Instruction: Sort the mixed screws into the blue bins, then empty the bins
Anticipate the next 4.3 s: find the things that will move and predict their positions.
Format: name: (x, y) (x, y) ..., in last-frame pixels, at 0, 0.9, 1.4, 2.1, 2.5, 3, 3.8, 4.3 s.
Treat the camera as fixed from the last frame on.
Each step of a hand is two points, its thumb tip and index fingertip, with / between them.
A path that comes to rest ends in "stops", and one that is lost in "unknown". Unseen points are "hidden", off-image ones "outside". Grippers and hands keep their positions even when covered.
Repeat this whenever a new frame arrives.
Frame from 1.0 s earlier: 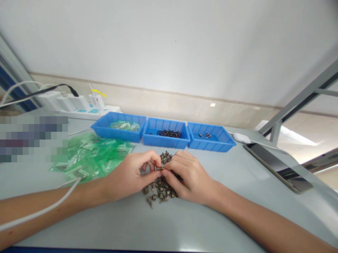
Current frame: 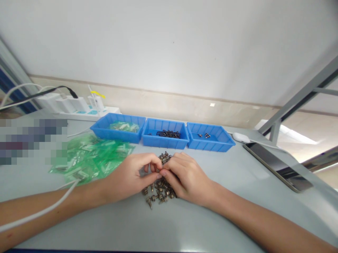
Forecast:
small metal screw: (160, 171) (160, 170) (161, 170) (160, 169) (163, 166) (163, 166) (219, 126) hidden
left hand: (160, 171)/(159, 173) (162, 170)/(161, 172) (161, 171)/(160, 174) (162, 170)/(160, 169) (163, 166)/(164, 163) (162, 170)/(163, 164) (161, 176)/(164, 179) (157, 175)/(161, 173)
right hand: (162, 171)/(165, 177) (164, 168)/(164, 174) (163, 170)/(165, 175) (164, 173)/(166, 175) (165, 171)/(167, 175) (170, 169)/(170, 171) (222, 126)/(218, 127) (177, 165)/(181, 168)

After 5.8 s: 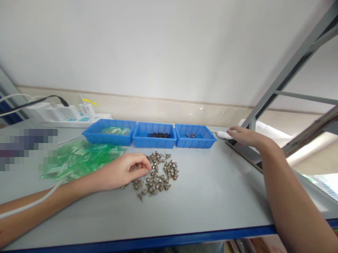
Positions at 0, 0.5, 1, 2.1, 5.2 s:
small metal screw: hidden (148, 159) (155, 170) (155, 171) hidden
left hand: (150, 169)/(149, 173) (146, 160)/(145, 162) (148, 170)/(152, 171) (149, 170)/(148, 179) (138, 185)/(143, 175)
right hand: (228, 130)/(230, 131) (147, 194)/(153, 185) (154, 176)/(158, 184) (157, 176)/(162, 179) (173, 166)/(167, 147)

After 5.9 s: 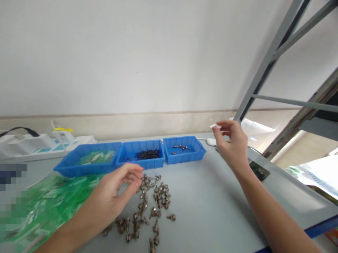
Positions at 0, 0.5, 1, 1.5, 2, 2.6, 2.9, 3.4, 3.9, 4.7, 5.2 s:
white earbud: (215, 126) (215, 139) (221, 142) (218, 141) stops
left hand: (142, 179)/(144, 172) (141, 192)/(148, 194) (134, 187)/(142, 189) (136, 182)/(141, 188) (136, 181)/(141, 182) (134, 180)/(138, 181) (130, 178)/(134, 179) (137, 189)/(142, 183) (151, 199)/(155, 193) (153, 234)/(143, 224) (134, 220)/(138, 211)
right hand: (214, 129)/(215, 127) (216, 139)/(217, 139) (222, 141)/(222, 139) (215, 140)/(215, 138) (235, 151)/(238, 150) (242, 172)/(249, 163) (242, 171)/(249, 163) (242, 170)/(253, 159) (176, 185)/(173, 182) (133, 190)/(133, 194) (122, 220)/(125, 216)

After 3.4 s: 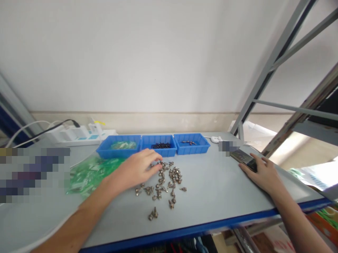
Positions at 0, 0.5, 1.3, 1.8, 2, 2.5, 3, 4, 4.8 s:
small metal screw: hidden hidden hidden hidden hidden (148, 171) (151, 166) (153, 163) (154, 163)
left hand: (160, 165)/(162, 162) (170, 173)/(171, 171) (171, 197)/(162, 192) (157, 187)/(159, 183) (154, 181)/(158, 179) (146, 180)/(146, 179) (150, 169)/(150, 168) (152, 167)/(152, 170) (152, 167)/(150, 172)
right hand: (241, 162)/(251, 153) (187, 165)/(185, 164) (159, 164)/(157, 168) (154, 179)/(153, 180) (154, 178)/(152, 178) (153, 179)/(148, 176) (156, 172)/(155, 172) (157, 166)/(154, 166) (156, 166)/(153, 163)

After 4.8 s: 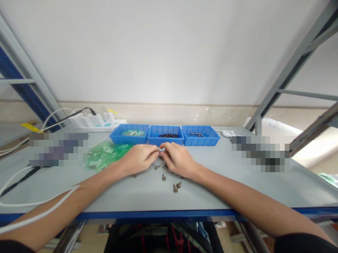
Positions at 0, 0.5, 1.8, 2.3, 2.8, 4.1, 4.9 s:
small metal screw: (161, 150) (164, 143) hidden hidden hidden hidden hidden
left hand: (158, 153)/(157, 158) (159, 154)/(159, 157) (161, 160)/(162, 161) (161, 161)/(162, 161) (156, 168)/(158, 165) (159, 156)/(159, 156) (160, 157)/(158, 161)
right hand: (162, 153)/(160, 150) (168, 143)/(167, 145) unknown

